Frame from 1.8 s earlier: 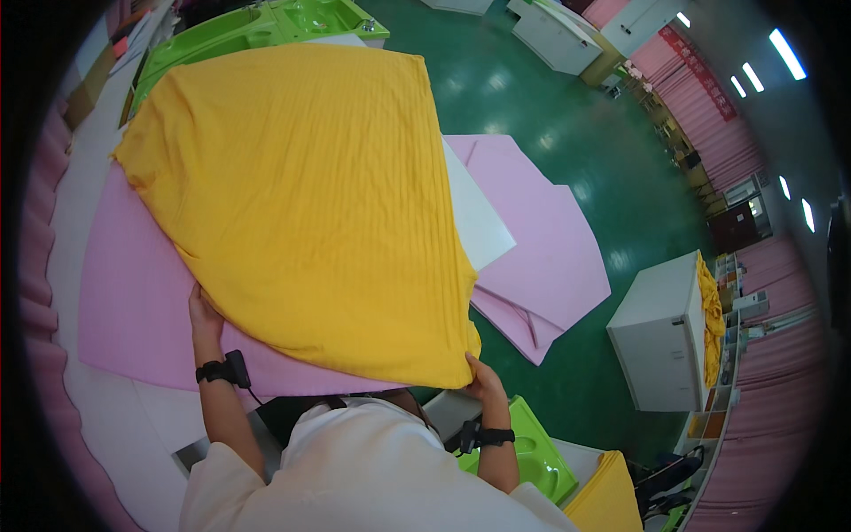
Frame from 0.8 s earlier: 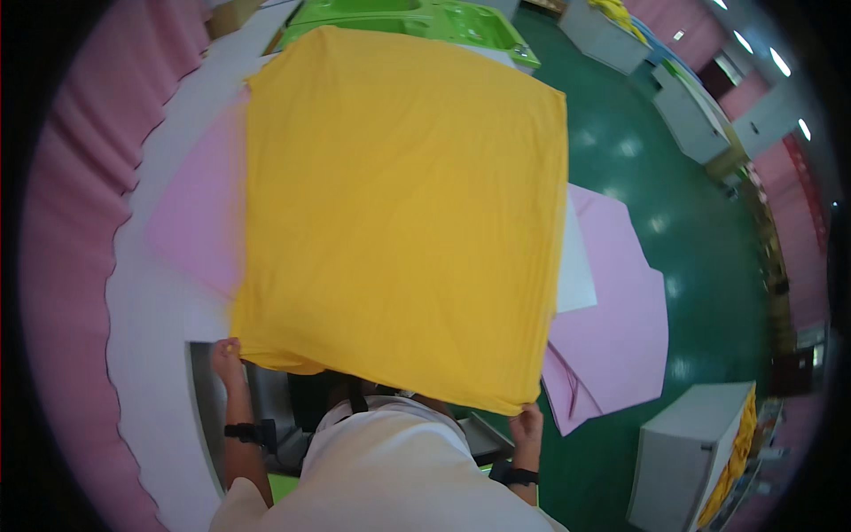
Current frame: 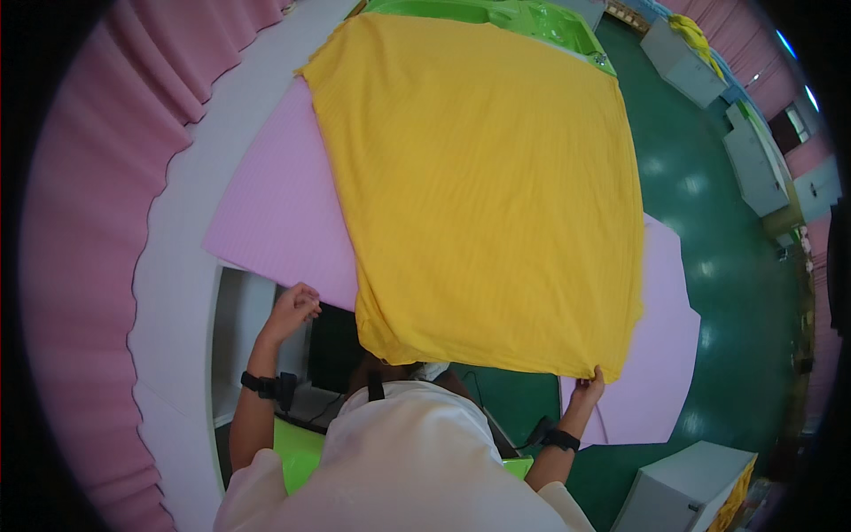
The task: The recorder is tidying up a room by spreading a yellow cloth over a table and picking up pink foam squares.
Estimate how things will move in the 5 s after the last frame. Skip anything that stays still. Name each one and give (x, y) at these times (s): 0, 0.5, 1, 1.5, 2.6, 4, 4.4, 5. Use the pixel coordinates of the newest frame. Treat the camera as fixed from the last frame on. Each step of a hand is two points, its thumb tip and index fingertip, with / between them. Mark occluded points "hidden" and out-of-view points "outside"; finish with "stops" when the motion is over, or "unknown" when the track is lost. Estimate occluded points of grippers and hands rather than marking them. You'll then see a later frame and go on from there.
yellow cloth cover: (483, 199) (487, 197) (503, 184) (500, 183) (455, 180) (448, 193) (457, 197) (469, 202)
pink foam mat: (285, 206) (285, 206) (285, 206) (285, 206) (249, 191) hidden hidden hidden
left hand: (316, 301)/(317, 294) (325, 208)/(330, 204) (353, 165)/(361, 159) (368, 167)/(381, 173) (237, 224)/(240, 222) (234, 317)/(230, 322) (247, 317)/(246, 323) (228, 289)/(225, 285)
right hand: (602, 365)/(597, 361) (617, 370)/(619, 358) (609, 385)/(611, 376) (608, 382)/(605, 373) (550, 335)/(533, 327) (577, 338)/(580, 331) (557, 339)/(548, 349) (548, 350)/(543, 347)

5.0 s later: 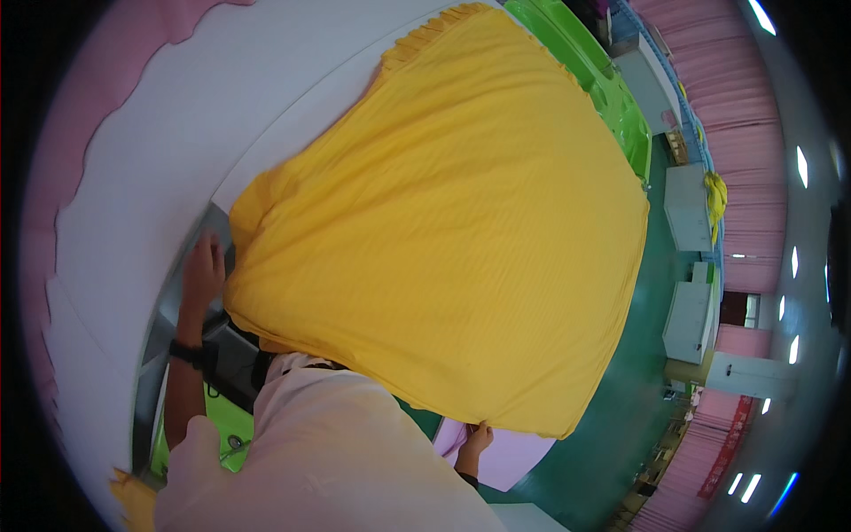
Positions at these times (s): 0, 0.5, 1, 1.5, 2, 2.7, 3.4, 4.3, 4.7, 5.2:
yellow cloth cover: (459, 226) (458, 234) (460, 231) (462, 223) (462, 225) (469, 222) (469, 222) (487, 234) (514, 257) (580, 320)
left hand: (217, 243)/(214, 236) (333, 137)/(331, 118) (319, 135)/(321, 140) (325, 118)/(332, 122) (313, 105)/(315, 94) (354, 200)/(371, 171) (395, 368)/(433, 350) (384, 310)/(411, 293) (387, 318)/(411, 287) (547, 418)/(563, 402)
right hand: (487, 417)/(482, 412) (453, 412)/(455, 408) (446, 410)/(449, 411) (446, 406)/(453, 402) (451, 402)/(452, 403) (401, 404)/(394, 408) (402, 440)/(395, 441) (500, 442)/(501, 443) (542, 409)/(540, 410) (541, 439)/(538, 430)

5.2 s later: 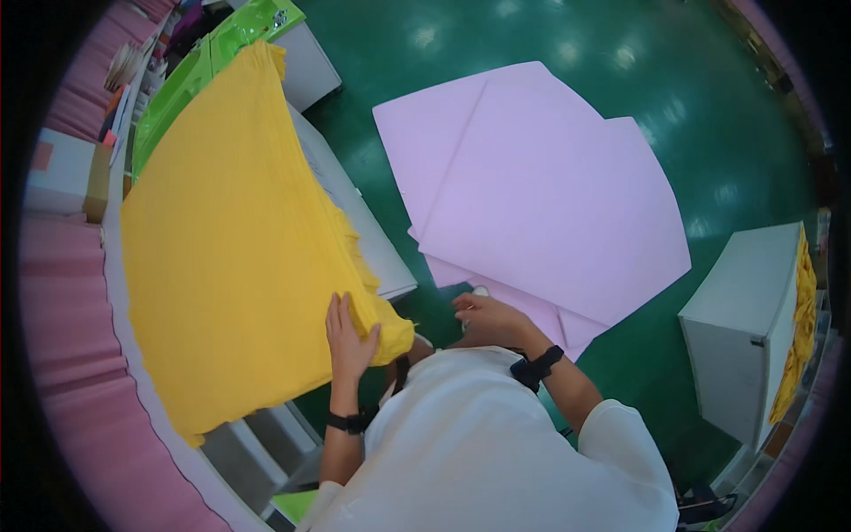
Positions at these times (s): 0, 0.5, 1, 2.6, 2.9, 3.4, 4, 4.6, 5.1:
yellow cloth cover: (233, 259) (238, 247) (238, 247) (227, 223) (233, 218) (235, 217) (239, 230) stops
left hand: (372, 323)/(347, 295) (372, 302)/(333, 275) (361, 295)/(320, 266) (365, 287)/(357, 294) (366, 281)/(373, 279) (215, 165)/(214, 166) (324, 261)/(327, 266) (368, 316)/(377, 313) (346, 328)/(351, 332)
right hand: (461, 314)/(456, 303) (547, 311)/(544, 314) (581, 313)/(578, 316) (296, 130)/(297, 133) (296, 117)/(294, 132) (308, 116)/(303, 125) (294, 93)/(297, 98) (278, 83)/(270, 90) (308, 82)/(312, 83)

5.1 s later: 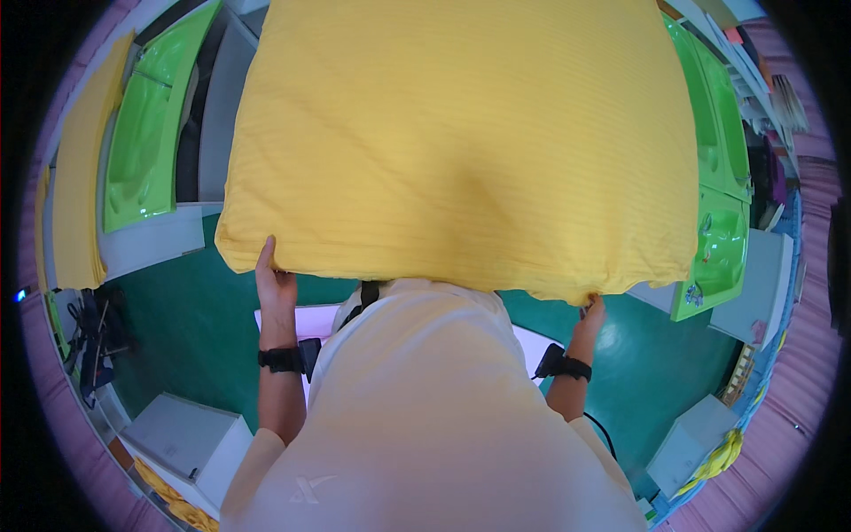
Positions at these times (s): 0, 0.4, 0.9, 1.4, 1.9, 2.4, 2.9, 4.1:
yellow cloth cover: (463, 140) (461, 135) (462, 136) (463, 132) (461, 129) (468, 131) (473, 125) (447, 138)
left hand: (269, 234)/(273, 226) (245, 238)/(245, 221) (265, 235)/(267, 230) (305, 239)/(316, 244) (303, 225)/(311, 212) (321, 232)/(348, 244) (335, 213)/(356, 224) (253, 249)/(252, 245)
right hand: (595, 291)/(593, 289) (611, 257)/(605, 251) (599, 257)/(595, 245) (537, 251)/(519, 253) (533, 253)/(528, 235) (515, 256)/(483, 255) (508, 233)/(480, 233) (587, 261)/(576, 255)

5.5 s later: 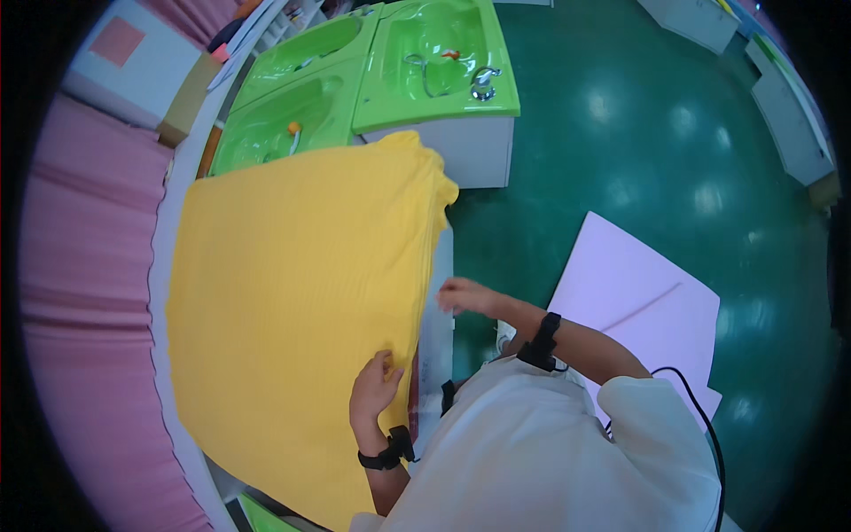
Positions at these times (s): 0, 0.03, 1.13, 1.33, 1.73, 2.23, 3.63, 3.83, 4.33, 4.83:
yellow cloth cover: (299, 313) (301, 303) (297, 230) (289, 211) (273, 214) (284, 283) (283, 302) (273, 298) (280, 304) (273, 298)
left hand: (397, 370)/(384, 355) (403, 357)/(390, 340) (419, 256)/(392, 253) (423, 261)/(399, 257) (450, 274)/(430, 284) (427, 338)/(432, 340) (392, 301)/(410, 289) (370, 290)/(376, 268) (379, 285)/(373, 274) (382, 341)/(394, 332)
right hand: (435, 298)/(435, 295) (440, 277)/(440, 273) (431, 188)/(443, 206) (410, 149)/(412, 151) (377, 156)/(367, 175) (407, 169)/(398, 156) (392, 145)/(380, 155) (388, 143)/(375, 153) (409, 146)/(418, 159) (385, 156)/(380, 175)

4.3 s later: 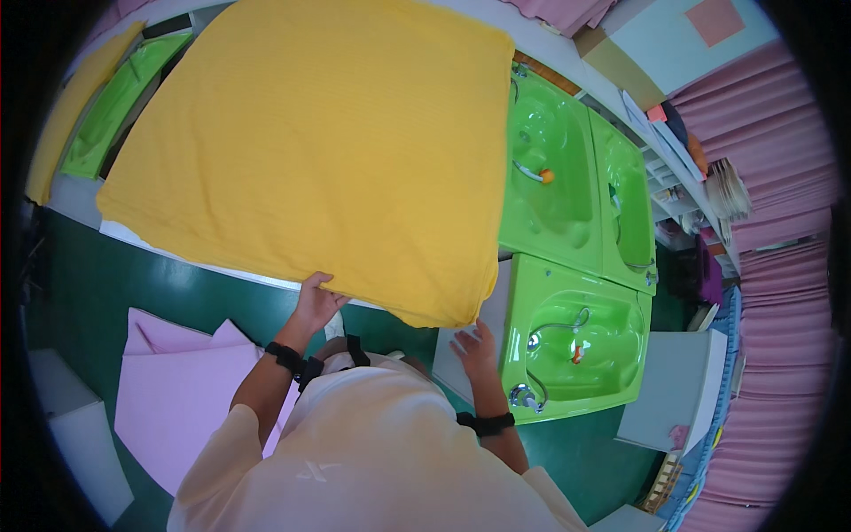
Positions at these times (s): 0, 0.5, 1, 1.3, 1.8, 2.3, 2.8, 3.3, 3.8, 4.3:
yellow cloth cover: (330, 149) (336, 143) (331, 136) (330, 133) (305, 119) (302, 130) (282, 127) (288, 147) (282, 136) (275, 142)
left hand: (327, 271)/(342, 261) (271, 263)/(281, 274) (262, 252)/(248, 255) (238, 242)/(228, 236) (233, 239)/(233, 234) (271, 296)/(279, 289) (201, 274)/(203, 267) (135, 241)/(136, 236) (167, 233)/(172, 243) (227, 215)/(236, 209)
right hand: (477, 318)/(463, 319) (467, 299)/(450, 284) (470, 289)/(480, 287) (435, 306)/(446, 307) (311, 315)/(313, 320) (406, 152)/(402, 156) (347, 186)/(350, 173) (301, 253)/(296, 262) (372, 181)/(365, 187) (303, 230)/(297, 227)

